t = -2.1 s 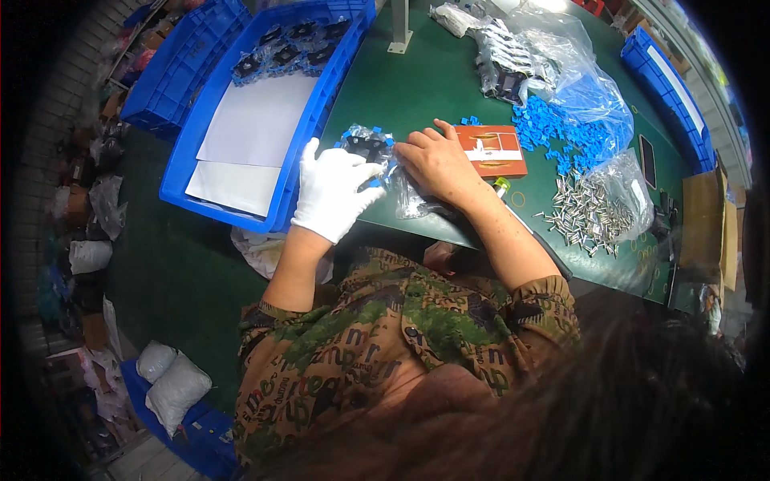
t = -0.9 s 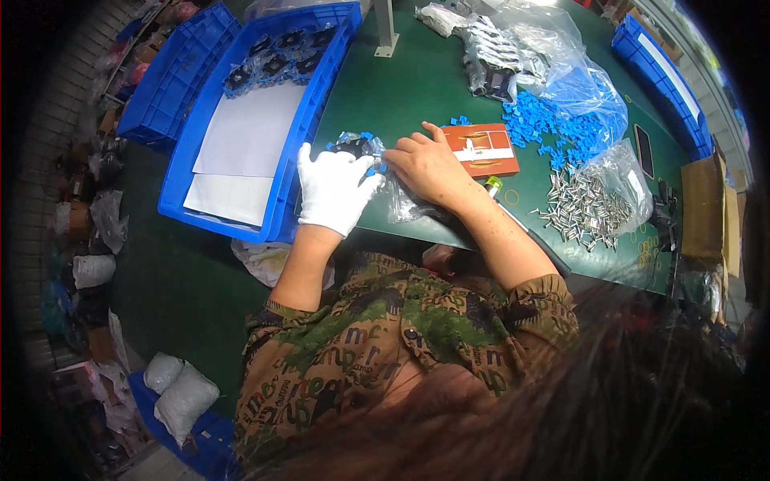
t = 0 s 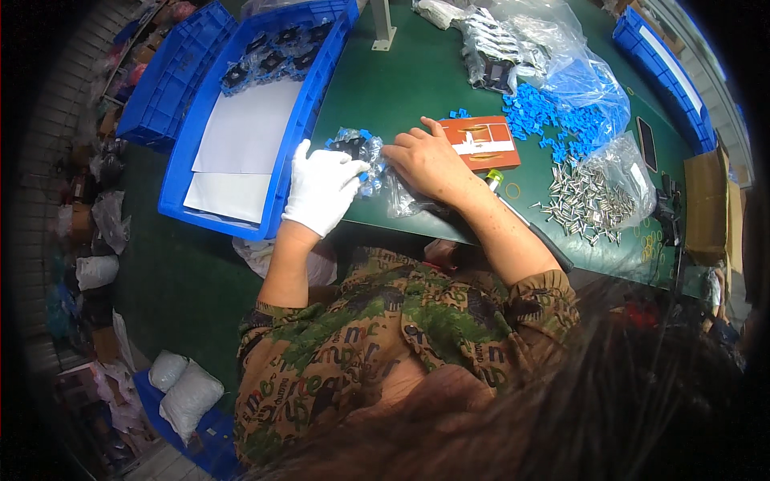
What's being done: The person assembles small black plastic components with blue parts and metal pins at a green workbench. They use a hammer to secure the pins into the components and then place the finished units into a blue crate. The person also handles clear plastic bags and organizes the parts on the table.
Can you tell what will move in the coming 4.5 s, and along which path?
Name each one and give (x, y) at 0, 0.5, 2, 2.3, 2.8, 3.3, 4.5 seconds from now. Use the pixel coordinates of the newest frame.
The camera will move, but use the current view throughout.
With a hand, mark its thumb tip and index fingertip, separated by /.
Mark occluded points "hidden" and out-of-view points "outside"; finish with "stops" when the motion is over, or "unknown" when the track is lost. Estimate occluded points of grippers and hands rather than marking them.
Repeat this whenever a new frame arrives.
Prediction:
bagged black bracket with blue clips: (360, 156) (359, 157) (357, 147) (355, 155) (355, 153) (359, 150) (302, 94)
left hand: (357, 179)/(364, 167) (352, 183)/(361, 171) (370, 173)/(365, 162) (334, 143)/(321, 113) (350, 158)/(346, 118) (351, 153)/(363, 117) (297, 93)/(296, 82)
right hand: (396, 160)/(390, 153) (396, 162)/(389, 153) (393, 152)/(388, 145) (396, 147)/(389, 138) (398, 144)/(390, 136) (396, 148)/(390, 140) (417, 145)/(405, 133)

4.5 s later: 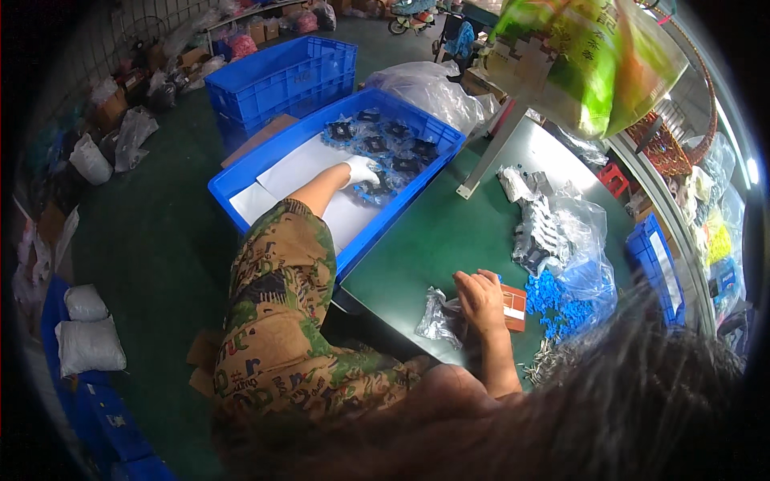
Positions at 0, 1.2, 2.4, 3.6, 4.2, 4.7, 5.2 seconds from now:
left hand: (378, 184)/(380, 174) (502, 403)/(508, 399) (459, 455)/(465, 447) (389, 347)/(388, 339) (395, 339)/(394, 332) stops
right hand: (460, 288)/(458, 275) outside/(228, 472) (271, 389)/(259, 401) (405, 390)/(413, 389) (405, 377)/(408, 381) stops

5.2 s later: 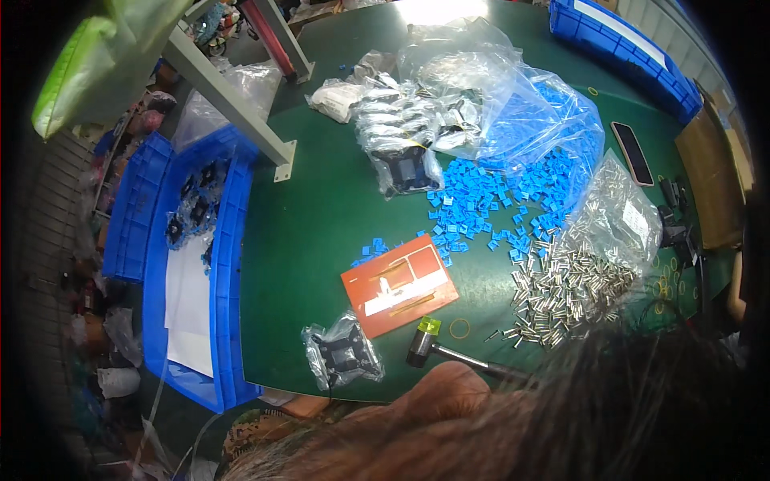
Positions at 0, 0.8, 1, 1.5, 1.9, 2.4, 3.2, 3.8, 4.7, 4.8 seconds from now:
black plastic bracket: (343, 354) (343, 354) (343, 354) (343, 354) (343, 354) (343, 354) (343, 354) (343, 354) (360, 400) (363, 406)
small clear plastic bag: (343, 351) (343, 351) (343, 351) (343, 351) (343, 351) (343, 351) (343, 351) (343, 351) (359, 386) (361, 392)
left hand: (375, 351)/(370, 343) (368, 348)/(364, 339) (369, 348)/(365, 340) (371, 338)/(367, 330) (378, 334)/(373, 326) (377, 338)/(372, 330) (372, 316)/(368, 310) (321, 393)/(333, 391) (370, 384)/(382, 370) (371, 394)/(379, 378)
right hand: (430, 361)/(439, 360) (434, 364)/(442, 363) (436, 365)/(444, 363) (441, 359)/(448, 356) (441, 354)/(449, 351) (437, 353)/(444, 350) (436, 357)/(443, 354) (344, 405)/(343, 387) (371, 439)/(363, 433) (377, 425)/(379, 408)

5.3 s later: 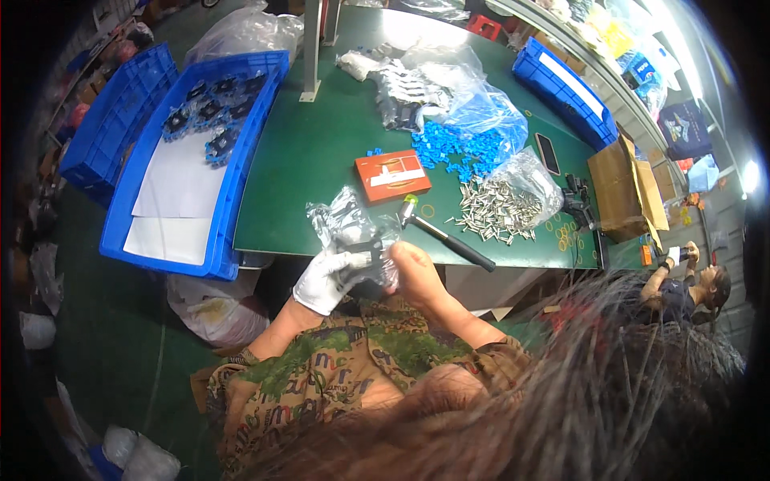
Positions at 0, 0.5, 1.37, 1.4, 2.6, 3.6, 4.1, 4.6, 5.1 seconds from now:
black plastic bracket: (366, 255) (344, 219) (363, 239) (367, 244) (392, 261) (393, 295) (391, 300) (385, 308) (377, 304)
small clear plastic bag: (368, 247) (341, 211) (336, 219) stops
left hand: (354, 257)/(365, 234) (324, 212)/(341, 199) (349, 234)/(358, 212) (352, 235)/(361, 214) (393, 262)/(396, 253) (389, 290)/(393, 297) (385, 299)/(390, 299) (377, 306)/(386, 306) (377, 293)/(379, 301)
right hand: (391, 246)/(382, 257) (487, 139)/(491, 133) (491, 181)/(490, 175) (495, 197)/(494, 191) (415, 269)/(417, 262) (396, 285)/(393, 275) (395, 283)/(390, 274) (383, 288)/(383, 283) (446, 221)/(442, 210)

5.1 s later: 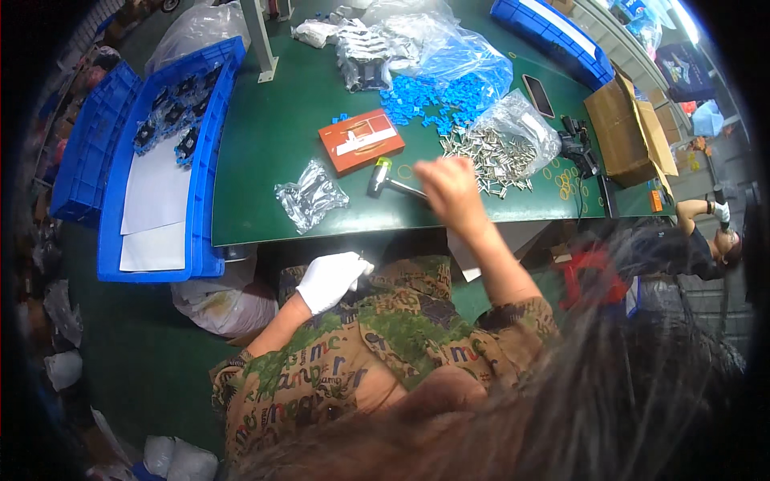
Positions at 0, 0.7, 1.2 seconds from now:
right hand: (425, 180)/(419, 170) (436, 127)/(438, 125) (439, 138)/(437, 132)

